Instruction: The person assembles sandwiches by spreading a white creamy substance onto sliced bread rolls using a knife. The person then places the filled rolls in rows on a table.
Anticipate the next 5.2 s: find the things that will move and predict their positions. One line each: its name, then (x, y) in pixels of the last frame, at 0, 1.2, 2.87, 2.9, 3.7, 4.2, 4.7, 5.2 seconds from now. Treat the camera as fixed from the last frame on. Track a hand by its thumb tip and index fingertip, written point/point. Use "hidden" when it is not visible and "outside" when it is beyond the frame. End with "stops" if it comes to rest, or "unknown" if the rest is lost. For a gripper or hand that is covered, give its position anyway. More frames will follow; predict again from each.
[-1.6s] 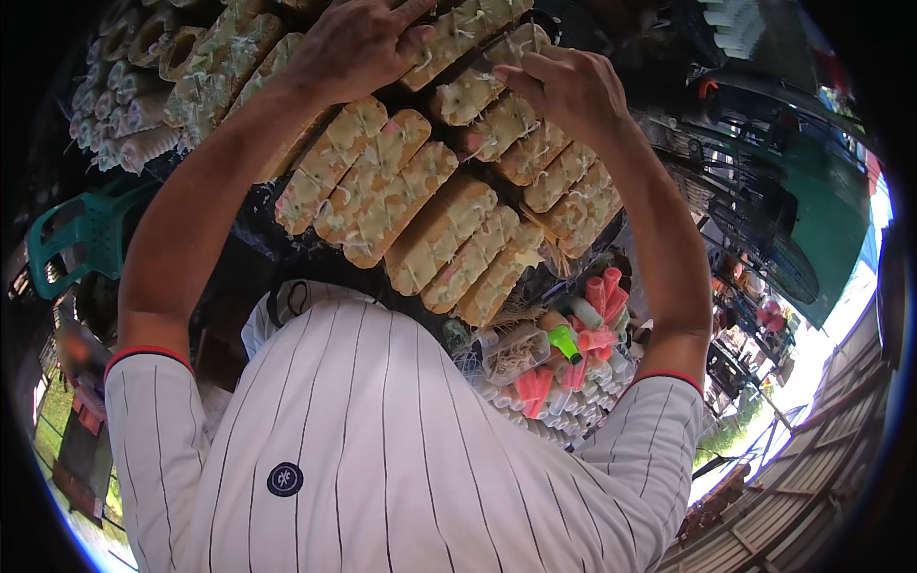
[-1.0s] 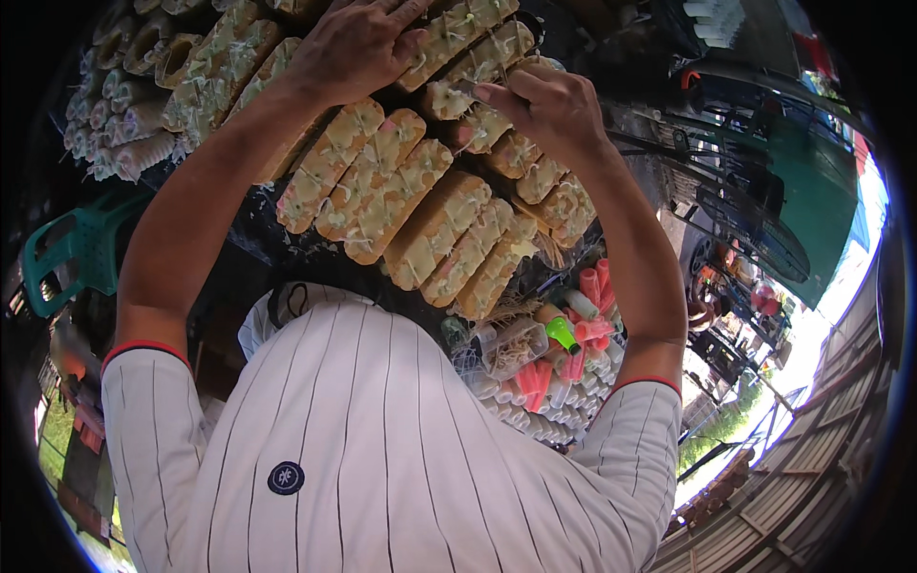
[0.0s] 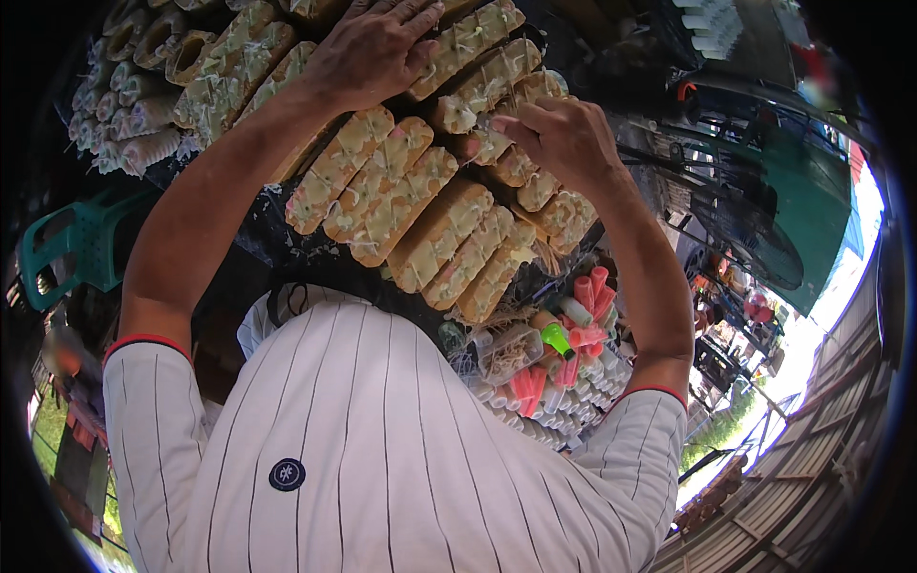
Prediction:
small metal knife: (484, 122) (475, 135) (489, 128) (488, 128) (572, 227) (550, 227) (561, 242) (556, 219)
left hand: (428, 43)/(439, 0) (423, 41)/outside (453, 130)/(463, 122) (454, 130)/(464, 121) (316, 235)/(297, 227) (496, 141)/(505, 131) (491, 126)/(509, 129) (499, 125)/(509, 130)
right hand: (498, 125)/(533, 129) (484, 137)/(521, 143) (499, 134)/(511, 136) (497, 133)/(509, 135) (550, 221)/(555, 224) (556, 231)/(538, 241) (540, 237)/(536, 248) (540, 210)/(532, 217)

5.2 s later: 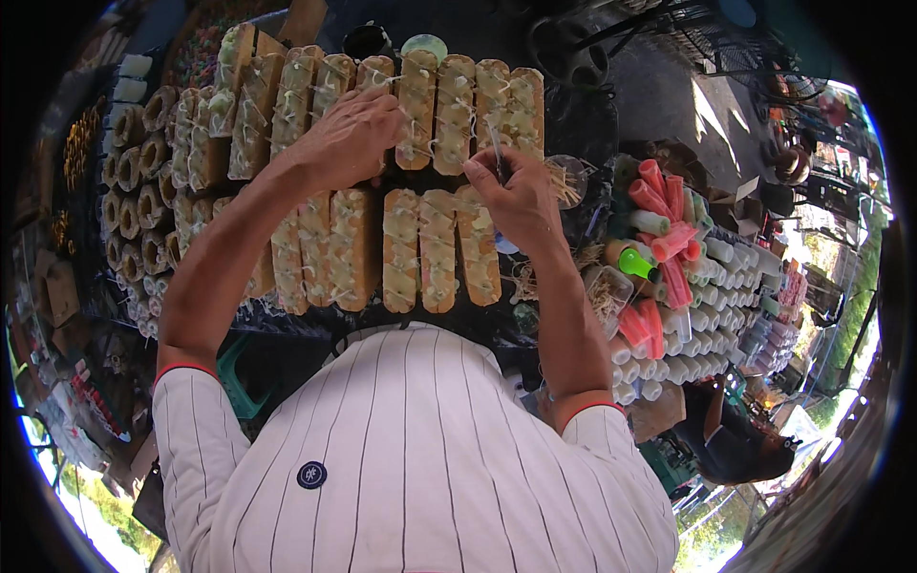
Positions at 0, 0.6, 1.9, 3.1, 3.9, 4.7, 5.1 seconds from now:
small metal knife: (499, 158) hidden (488, 26) (503, 82) (508, 80) hidden hidden
left hand: (377, 131)/(389, 126) (399, 55)/(400, 50) (434, 29)/(427, 47) (427, 56)/(433, 48) (443, 60)/(443, 52) (437, 73)/(435, 52) (433, 77)/(433, 53)
right hand: (470, 164)/(479, 173) (488, 51)/(499, 53) (440, 52)/(460, 45) (512, 84)/(514, 75) (502, 80)/(510, 78) (486, 53)/(497, 48) (470, 58)/(484, 47)

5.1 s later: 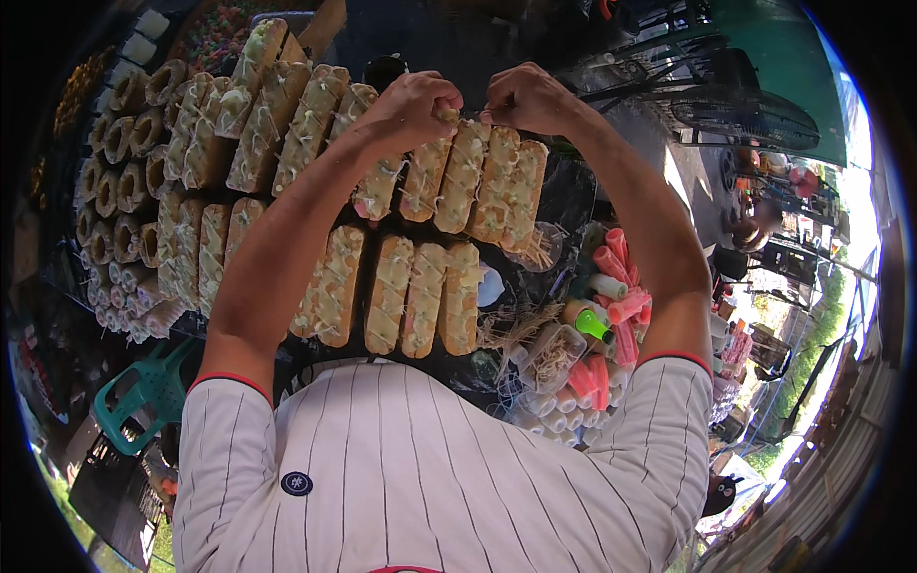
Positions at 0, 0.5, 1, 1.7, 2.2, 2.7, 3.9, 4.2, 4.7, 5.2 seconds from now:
small metal knife: hidden hidden hidden hidden (489, 143) (487, 138) (566, 217) (549, 235) (480, 165) (476, 167)
left hand: (446, 130)/(451, 105) (463, 131)/(472, 128) (512, 172)/(509, 168) (408, 150)/(412, 166) (439, 164)/(428, 165) (437, 162)/(428, 167) (484, 171)/(494, 163) (434, 145)/(444, 139) (407, 186)/(419, 176) (421, 184)/(421, 176)
right hand: (485, 118)/(499, 110) (484, 125)/(497, 123) (524, 165)/(525, 169) (536, 154)/(535, 159) (503, 136)/(519, 139) (486, 135)/(507, 133) (593, 153)/(553, 173) (537, 165)/(514, 182) (491, 160)/(500, 151) (476, 167)/(490, 160)

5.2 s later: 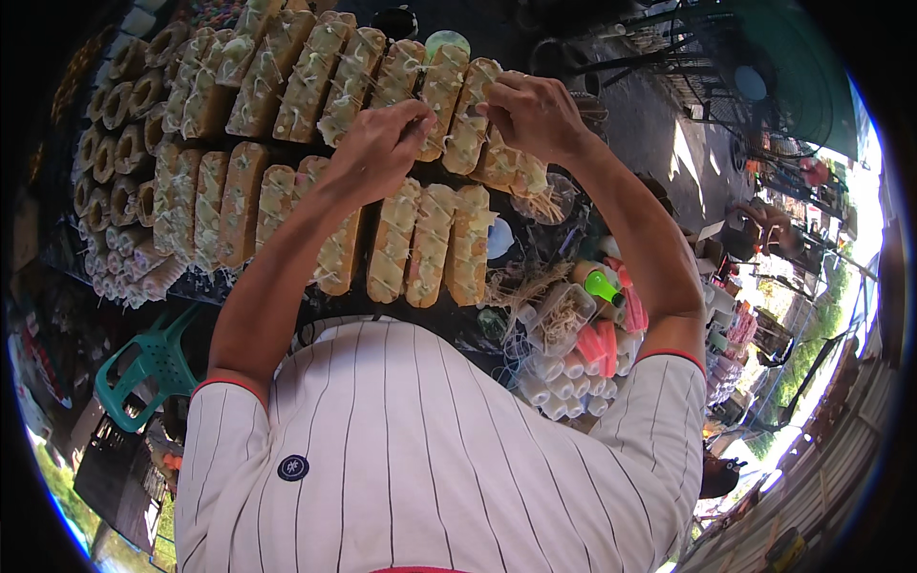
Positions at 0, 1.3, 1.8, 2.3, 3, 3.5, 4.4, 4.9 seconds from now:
small metal knife: (484, 109) hidden hidden hidden hidden hidden (553, 193) (495, 195)
left hand: (427, 123)/(427, 117) (450, 129)/(449, 102) (450, 127)/(448, 104) (441, 116)/(435, 109) (453, 120)/(448, 98) (463, 103)/(452, 97) (376, 132)/(382, 135) (418, 171)/(404, 175)
right hand: (484, 109)/(498, 103) (476, 112)/(478, 96) (476, 106)/(488, 92) (471, 102)/(488, 96) (465, 108)/(489, 101) (468, 113)/(479, 106) (541, 128)/(529, 142) (509, 206)/(504, 187)

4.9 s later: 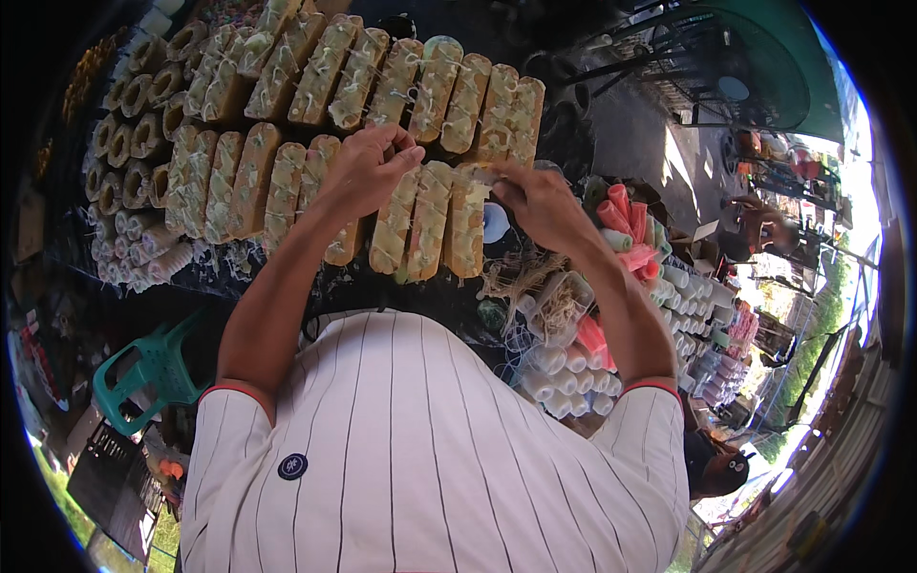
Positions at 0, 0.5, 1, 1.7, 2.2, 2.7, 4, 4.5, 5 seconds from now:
small metal knife: (489, 175) (463, 112) (458, 115) (503, 150) (499, 125) (459, 118) (485, 156) (474, 125) (450, 63)
left hand: (417, 151)/(405, 157) (419, 148)/(411, 138) (427, 135)/(425, 117) (427, 122)/(427, 115) (402, 123)/(400, 116) (420, 132)/(426, 113) (447, 168)/(448, 157) (378, 128)/(386, 135) (384, 88)/(393, 93)
right hand: (502, 183)/(497, 168) (468, 110)/(488, 104) (464, 111)/(490, 102) (511, 152)/(521, 151) (484, 126)/(499, 124) (469, 107)/(483, 99) (454, 147)/(457, 154) (451, 126)/(464, 130) (456, 61)/(475, 54)

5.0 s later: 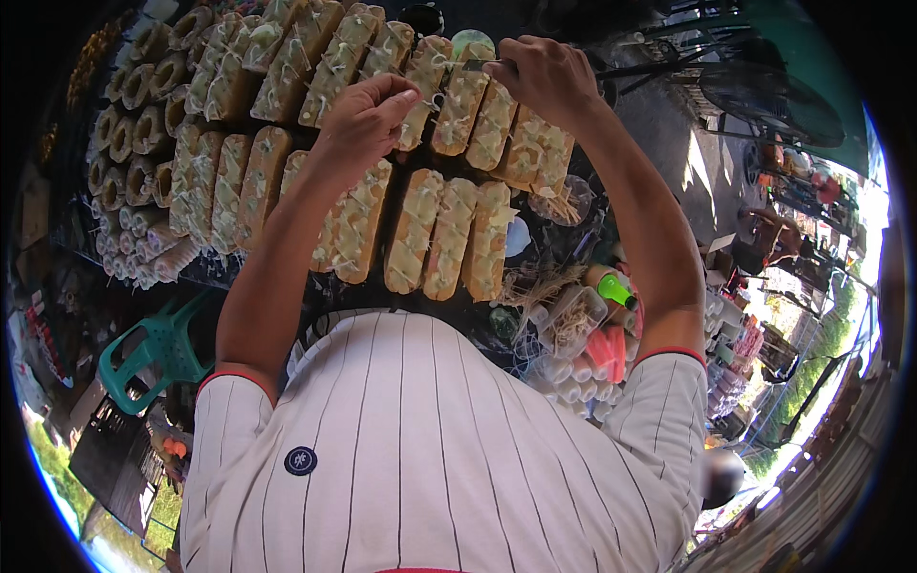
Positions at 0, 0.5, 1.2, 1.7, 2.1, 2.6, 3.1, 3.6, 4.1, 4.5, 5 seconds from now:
small metal knife: (483, 66) (463, 79) (475, 91) (469, 96) (464, 105) (458, 116) (461, 117) (523, 123) (448, 118) (444, 168) (463, 321)
left hand: (409, 93)/(418, 98) (440, 66)/(451, 56) (418, 61)/(427, 67) (447, 86)/(439, 81) (441, 108)/(437, 100) (396, 127)/(409, 120) (422, 118)/(434, 113) (429, 130)/(430, 124) (415, 134)/(419, 127) (351, 122)/(365, 145) (301, 262)/(311, 288)
right hand: (490, 65)/(510, 57) (471, 78)/(497, 72) (478, 94)/(502, 87) (470, 93)/(506, 90) (493, 97)/(506, 119) (467, 118)/(491, 110) (462, 114)/(489, 99) (493, 133)/(505, 128) (445, 138)/(456, 128) (386, 183)/(391, 180) (450, 333)/(454, 322)

